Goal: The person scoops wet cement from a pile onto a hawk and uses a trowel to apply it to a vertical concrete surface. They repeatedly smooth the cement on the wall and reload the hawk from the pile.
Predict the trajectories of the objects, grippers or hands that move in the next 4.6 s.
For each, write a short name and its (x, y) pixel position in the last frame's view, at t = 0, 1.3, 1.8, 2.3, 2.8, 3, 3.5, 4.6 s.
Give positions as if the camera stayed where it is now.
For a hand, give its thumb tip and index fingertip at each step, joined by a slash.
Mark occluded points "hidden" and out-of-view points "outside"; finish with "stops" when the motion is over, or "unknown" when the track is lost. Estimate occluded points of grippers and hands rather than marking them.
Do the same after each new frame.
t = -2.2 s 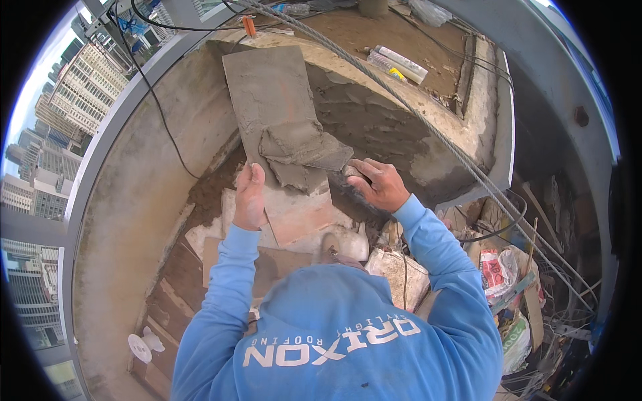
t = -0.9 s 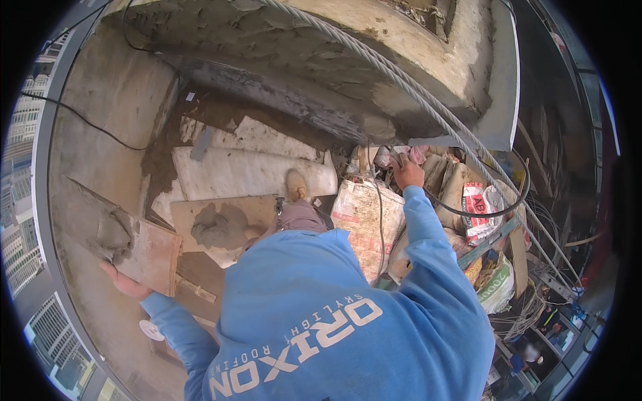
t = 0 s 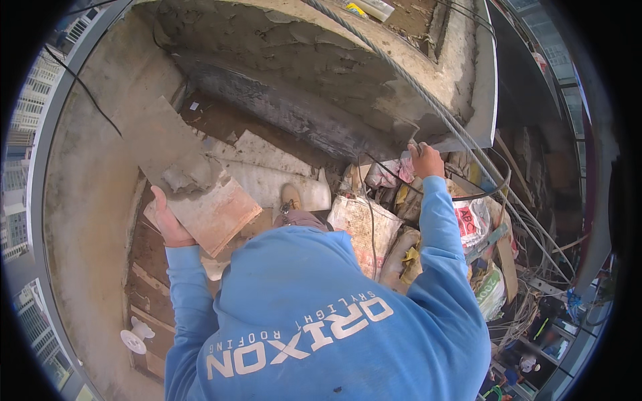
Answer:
rectangular board used as a hawk: (191, 178) (142, 202) (128, 265) (144, 268) (147, 235) (163, 215) (193, 192) (131, 240)
pointed metal trowel: (409, 134) (328, 149) (349, 135) (359, 114) (394, 120) (409, 134) (205, 145) (188, 154)
left hand: (154, 186)/(174, 165) (112, 225)/(127, 201) (110, 288)/(117, 271) (125, 287)/(133, 273) (122, 247)/(135, 229) (134, 230)/(150, 210) (154, 202)/(176, 183) (100, 262)/(107, 232)
right hand: (409, 145)/(418, 148) (340, 167)/(349, 156) (351, 152)/(359, 151) (362, 126)/(368, 133) (406, 127)/(413, 136) (416, 138)/(425, 142) (260, 163)/(266, 161) (228, 183)/(214, 163)

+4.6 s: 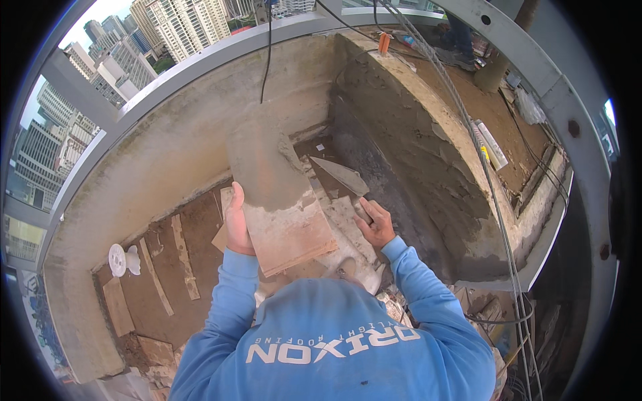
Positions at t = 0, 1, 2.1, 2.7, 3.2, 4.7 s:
rectangular board used as a hawk: (278, 195) (241, 200) (242, 288) (230, 317) (233, 335) (266, 207)
pointed metal trowel: (346, 180) (400, 182) (377, 152) (287, 244) (258, 253) (305, 163)
left hand: (236, 183)/(260, 172) (213, 210)/(227, 199) (227, 299)/(234, 291) (219, 325)/(226, 323) (221, 342)/(230, 343) (226, 200)/(252, 191)
right hand: (357, 220)/(359, 200) (403, 212)/(411, 198) (374, 171)/(377, 171) (296, 250)/(302, 250) (262, 256)/(265, 262) (314, 201)/(314, 182)

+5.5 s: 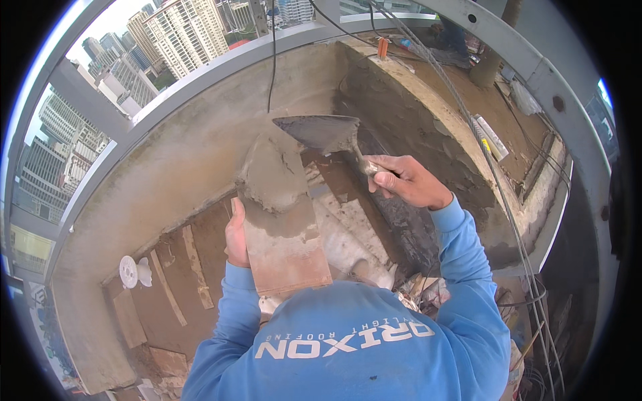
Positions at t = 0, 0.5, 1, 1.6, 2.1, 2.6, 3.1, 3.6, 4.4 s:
rectangular board used as a hawk: (280, 211) (276, 209) (269, 177) (276, 179) (294, 191) (309, 193) (341, 172) (397, 141) (423, 97)
pointed metal trowel: (329, 135) (339, 189) (343, 181) (307, 132) (413, 181) (489, 253) (469, 249) (481, 249) (496, 234)
left hand: (235, 199)/(262, 187) (229, 203)/(252, 189) (230, 187)/(250, 171) (247, 198)/(255, 179) (262, 184)/(268, 177) (283, 180)/(288, 180) (325, 160)/(329, 159) (389, 122)/(398, 136) (418, 77)/(424, 89)
right hand: (374, 176)/(367, 175) (382, 189)/(375, 201) (379, 226)/(376, 199) (345, 175)/(340, 148) (425, 209)/(438, 201) (488, 278)/(496, 276) (461, 275)/(471, 273) (465, 271)/(472, 275) (471, 242)/(479, 249)

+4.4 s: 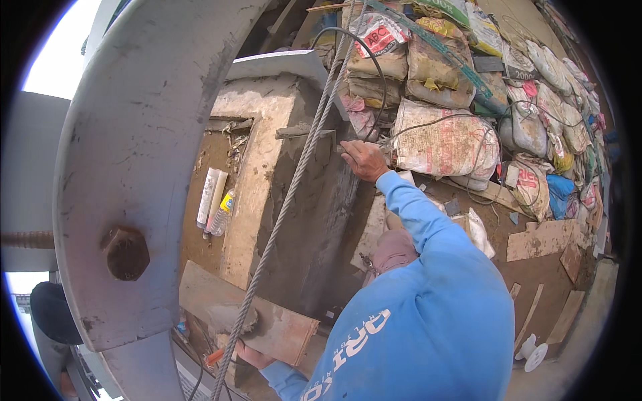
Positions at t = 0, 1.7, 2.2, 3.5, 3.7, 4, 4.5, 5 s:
rectangular board used as a hawk: (246, 314) (269, 316) (287, 292) (317, 244) (338, 205) (354, 180) (347, 173) (358, 199)
pointed metal trowel: (313, 134) (316, 144) (347, 159) (350, 161) (384, 153) (392, 174) (363, 155) (384, 136)
left hand: (232, 334)/(236, 318) (247, 333)/(253, 317) (260, 309)/(269, 294) (295, 259)/(304, 244) (316, 215)/(327, 203) (333, 175)/(342, 168) (353, 177)/(344, 170) (339, 206)/(347, 200)
right hand: (344, 157)/(343, 143) (325, 150)/(319, 162) (357, 170)/(356, 178) (377, 178)/(380, 187) (411, 179)/(418, 186) (418, 209)/(413, 207) (378, 194)/(378, 199) (397, 173)/(398, 178)

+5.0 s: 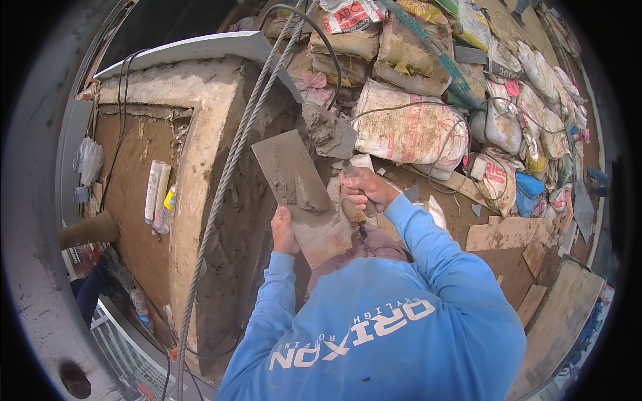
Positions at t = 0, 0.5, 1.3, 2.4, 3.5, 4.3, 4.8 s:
rectangular board used as a hawk: (303, 198) (247, 279) (247, 245) (259, 207) (229, 270) (276, 207) (259, 196)
pointed metal trowel: (333, 136) (298, 133) (286, 165) (264, 167) (252, 162) (302, 171) (312, 188)
left hand: (282, 207)/(292, 199) (220, 296)/(230, 278) (228, 260)/(237, 245) (261, 224)/(262, 219) (212, 287)/(218, 269) (244, 215)/(257, 201) (242, 205)/(247, 192)
right hand: (344, 180)/(346, 184) (301, 161)/(304, 163) (311, 199)/(313, 198) (286, 201)/(289, 204) (271, 187)/(276, 177) (343, 159)/(339, 151) (342, 221)/(339, 222)

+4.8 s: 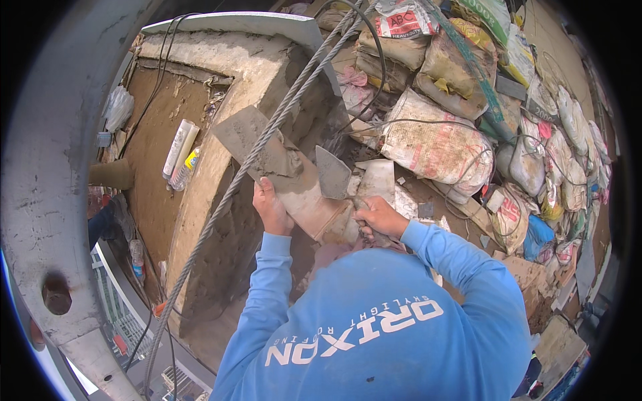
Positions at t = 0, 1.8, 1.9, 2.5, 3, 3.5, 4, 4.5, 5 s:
rectangular board used as a hawk: (281, 172) (259, 230) (259, 228) (301, 171) (285, 189) (291, 188) (307, 195) (306, 184) (293, 167)
pointed metal trowel: (333, 176) (291, 151) (290, 154) (318, 169) (288, 155) (307, 173) (299, 130) (318, 150) (360, 153)
left hand: (263, 177)/(270, 166) (237, 243)/(247, 231) (237, 237)/(249, 225) (291, 170)/(297, 168) (294, 191)/(292, 191) (283, 193)/(286, 193) (294, 208)/(293, 206) (275, 184)/(289, 180) (277, 173)/(283, 171)
right hand: (355, 214)/(352, 215) (306, 176)/(311, 171) (311, 179)/(316, 175) (336, 201)/(339, 212) (301, 189)/(300, 202) (322, 202)/(323, 214) (309, 162)/(309, 173) (360, 154)/(360, 143) (375, 196)/(378, 202)

